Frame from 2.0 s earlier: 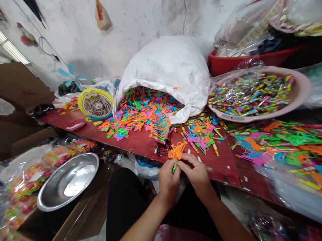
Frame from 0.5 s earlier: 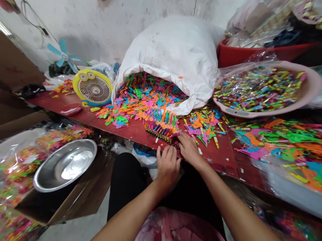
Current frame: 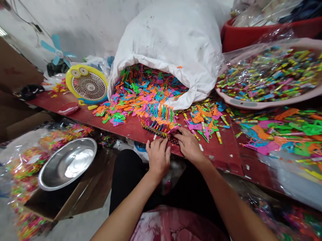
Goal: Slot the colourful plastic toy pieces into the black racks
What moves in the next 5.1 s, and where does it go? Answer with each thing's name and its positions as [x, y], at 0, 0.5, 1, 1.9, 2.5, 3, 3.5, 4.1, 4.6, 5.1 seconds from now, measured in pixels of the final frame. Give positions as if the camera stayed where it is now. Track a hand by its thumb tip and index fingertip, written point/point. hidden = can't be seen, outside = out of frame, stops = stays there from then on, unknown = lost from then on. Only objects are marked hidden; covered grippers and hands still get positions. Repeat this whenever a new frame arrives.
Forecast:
black rack with toy pieces: [158, 125] [170, 127] [174, 125] [170, 117] [169, 117] [168, 118] [171, 120] [172, 130] [168, 128] [165, 126]
pink and green toy pieces: hidden hidden hidden hidden hidden hidden [218, 108] [204, 126] [200, 128] [188, 132]
left hand: [168, 147]/[168, 139] [167, 149]/[167, 140] [174, 145]/[174, 139] [180, 126]/[183, 122] [183, 127]/[185, 124] [183, 127]/[185, 125] [185, 129]/[186, 126] [168, 136]/[167, 122] [164, 134]/[160, 126] [163, 131]/[163, 125]
right hand: [179, 139]/[171, 135] [180, 144]/[173, 138] [184, 140]/[179, 135] [179, 136]/[179, 139] [181, 136]/[178, 137] [180, 135]/[179, 135] [199, 121]/[199, 124] [204, 135]/[206, 139] [199, 137]/[202, 141] [188, 140]/[191, 142]

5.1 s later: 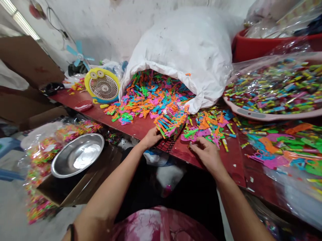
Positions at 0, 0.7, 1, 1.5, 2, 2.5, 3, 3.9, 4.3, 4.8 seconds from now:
black rack with toy pieces: [170, 129] [170, 127] [167, 127] [165, 128] [165, 129] [164, 127] [165, 126] [165, 126] [165, 128] [164, 129]
pink and green toy pieces: [192, 137] [189, 137] [188, 136] [184, 137] [171, 136] [166, 134] [163, 139] [163, 134] [168, 134] [165, 136]
left hand: [167, 134]/[167, 128] [164, 146]/[162, 133] [158, 146]/[153, 134] [158, 152]/[156, 139] stops
right hand: [190, 145]/[193, 147] [184, 146]/[190, 147] [180, 144]/[184, 144] [178, 147]/[183, 147] [166, 143]/[169, 141] [163, 142]/[166, 143] [161, 142]/[163, 143] [162, 142]/[165, 147] [166, 142]/[168, 142] [162, 143]/[164, 143]

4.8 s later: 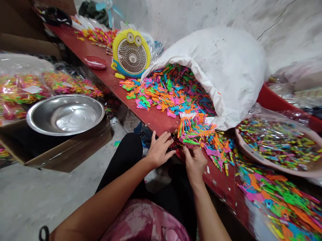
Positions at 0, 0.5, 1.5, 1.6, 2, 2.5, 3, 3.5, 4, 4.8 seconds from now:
black rack with toy pieces: [190, 134] [190, 133] [193, 131] [193, 132] [194, 130] [194, 130] [194, 131] [201, 128] [201, 131] [201, 132]
left hand: [175, 151]/[175, 141] [175, 151]/[175, 142] [180, 139]/[178, 143] [180, 140]/[178, 142] [181, 139]/[178, 142] [184, 143]/[179, 142] [188, 141]/[179, 142] [205, 146]/[205, 136] [202, 139]/[202, 135] [201, 140]/[201, 137]

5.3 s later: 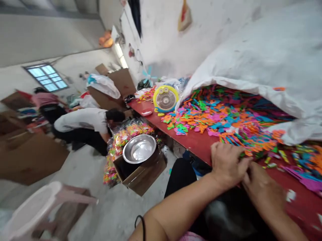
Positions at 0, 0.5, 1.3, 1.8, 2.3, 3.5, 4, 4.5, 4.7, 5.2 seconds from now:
black rack with toy pieces: [249, 142] [253, 155] [263, 162] [273, 167] [283, 164] [290, 166] [291, 167] stops
left hand: [255, 158]/[250, 152] [232, 176]/[231, 164] [249, 193]/[246, 176] [262, 203]/[256, 185] [287, 193]/[273, 182] [294, 198]/[272, 174] [288, 200]/[282, 185] outside outside outside
right hand: [246, 170]/[245, 170] [254, 172]/[260, 177] [273, 181]/[267, 177] [291, 194]/[287, 181] [316, 192]/[313, 182] outside outside outside outside outside

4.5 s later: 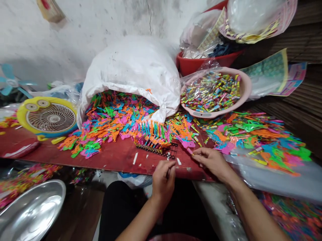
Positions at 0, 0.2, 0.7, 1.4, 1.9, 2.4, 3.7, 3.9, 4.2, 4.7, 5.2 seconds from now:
black rack with toy pieces: [155, 142] [155, 142] [155, 142] [155, 142] [155, 142] [155, 142] [153, 146] [147, 148] stops
pink toy gun: [188, 146] [185, 147] [183, 150] [191, 147] [199, 146] [185, 145] hidden hidden hidden hidden hidden
yellow striped toy stick: hidden [179, 146] [181, 146] [183, 145] [185, 149] hidden hidden hidden hidden hidden hidden
left hand: [173, 167]/[177, 163] [181, 162]/[185, 156] [184, 158]/[186, 157] [188, 155]/[189, 152] [171, 160]/[172, 154] unknown
right hand: [192, 155]/[192, 157] [190, 159]/[188, 157] [187, 158]/[185, 157] [192, 154]/[191, 155] [194, 151]/[194, 155] [180, 155]/[185, 162] [172, 156]/[171, 155] [170, 156]/[169, 154] [171, 155]/[174, 161] [172, 156]/[171, 156] [173, 156]/[171, 153]

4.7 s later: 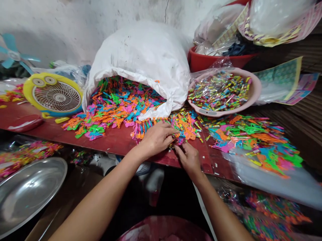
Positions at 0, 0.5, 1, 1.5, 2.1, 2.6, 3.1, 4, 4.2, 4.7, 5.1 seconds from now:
black rack with toy pieces: [155, 135] [155, 135] [155, 134] [155, 134] [154, 134] [155, 133] [154, 133] [163, 136] [160, 138] [151, 135] [149, 138]
left hand: [171, 135]/[178, 135] [175, 133]/[172, 138] [172, 133]/[175, 129] [172, 132]/[175, 133] [172, 131]/[174, 135] [179, 133]/[174, 136] [178, 133]/[176, 132] [181, 136]/[181, 125] [177, 158]/[180, 157] [158, 152]/[152, 148] [150, 150]/[144, 144]
right hand: [177, 146]/[175, 146] [177, 146]/[176, 144] [174, 147]/[175, 152] [176, 146]/[176, 148] [173, 148]/[175, 153] [173, 145]/[173, 147] [174, 145]/[173, 147] [184, 150]/[178, 146] [191, 146]/[187, 146] [169, 153]/[166, 153] [168, 153]/[164, 154]

